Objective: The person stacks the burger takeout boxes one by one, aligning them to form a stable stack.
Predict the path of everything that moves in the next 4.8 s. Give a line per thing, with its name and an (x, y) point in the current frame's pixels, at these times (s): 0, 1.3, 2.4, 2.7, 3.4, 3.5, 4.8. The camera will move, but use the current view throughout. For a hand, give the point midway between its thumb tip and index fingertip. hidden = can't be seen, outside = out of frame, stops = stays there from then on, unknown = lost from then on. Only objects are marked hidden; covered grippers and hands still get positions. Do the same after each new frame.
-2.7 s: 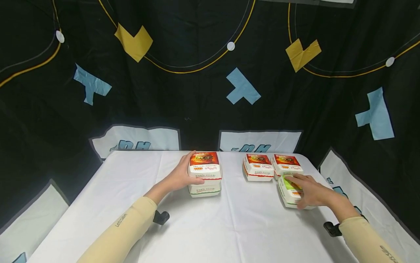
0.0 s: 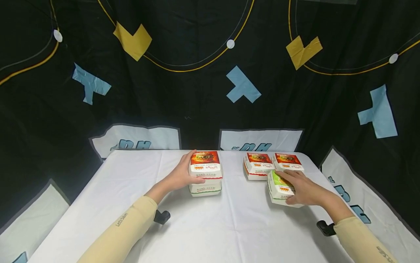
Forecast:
green and white burger box: (284, 188) (275, 176) (260, 166) (256, 162) (245, 157) (243, 155) (220, 152)
right hand: (274, 185) (266, 174) (253, 164) (249, 161) (238, 155) (236, 154) (214, 150)

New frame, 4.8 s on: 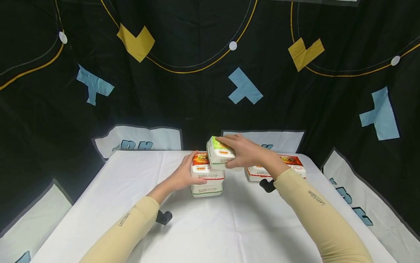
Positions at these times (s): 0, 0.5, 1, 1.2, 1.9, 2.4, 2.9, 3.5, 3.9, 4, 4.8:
green and white burger box: (222, 153) (216, 152) (211, 152) (211, 152) (209, 153) stops
left hand: (198, 164) (198, 164) (199, 164) (199, 164) (200, 165) (200, 164) (201, 165) (201, 165) (199, 164) (199, 164) (192, 154)
right hand: (216, 151) (209, 151) (204, 151) (204, 151) (202, 151) (199, 151) stops

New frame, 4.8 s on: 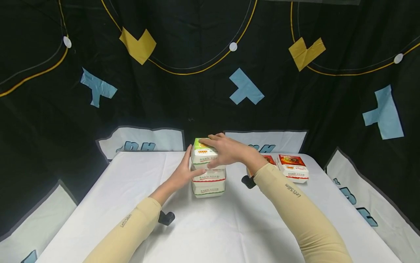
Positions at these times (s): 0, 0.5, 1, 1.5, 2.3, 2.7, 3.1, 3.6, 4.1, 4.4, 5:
red and white burger box: (267, 161) (267, 161) (267, 161) (267, 161) (267, 161) (267, 161) (267, 161) (267, 161) (267, 161) (267, 161) (260, 169)
right hand: (199, 153) (198, 153) (199, 154) (201, 153) (216, 140) (226, 140) (233, 142) (238, 147) (242, 152) (243, 156) (246, 164)

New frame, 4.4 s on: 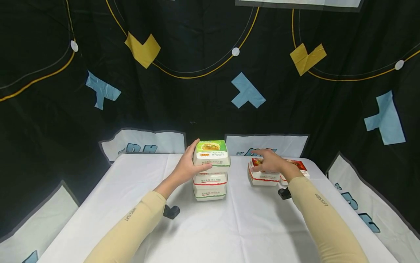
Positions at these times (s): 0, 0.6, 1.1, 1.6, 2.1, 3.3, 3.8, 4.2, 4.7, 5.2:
red and white burger box: (263, 172) (263, 172) (263, 172) (263, 172) (262, 172) (263, 173) (262, 173) (261, 172) (260, 169) (255, 164)
right hand: (245, 160) (247, 168) (249, 170) (250, 172) (250, 172) (250, 173) (250, 172) (249, 170) (247, 165) (245, 161)

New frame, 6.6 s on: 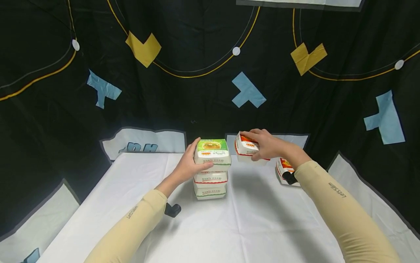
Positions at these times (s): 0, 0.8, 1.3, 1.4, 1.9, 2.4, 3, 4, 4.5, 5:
red and white burger box: (251, 146) (246, 139) (241, 135) (240, 134) (235, 131) (229, 131) (220, 132) (215, 137) stops
right hand: (241, 144) (235, 136) (231, 132) (230, 132) (225, 129) (219, 129) (210, 131) (204, 136) stops

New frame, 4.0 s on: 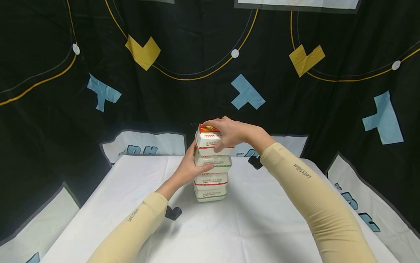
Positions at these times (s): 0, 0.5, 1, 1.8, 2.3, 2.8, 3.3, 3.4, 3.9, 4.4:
left hand: (202, 150) (201, 151) (198, 146) (199, 136) stops
right hand: (204, 138) (202, 139) (202, 139) (203, 139) (203, 138) (213, 129) (231, 127) (235, 127) (249, 135) (259, 144)

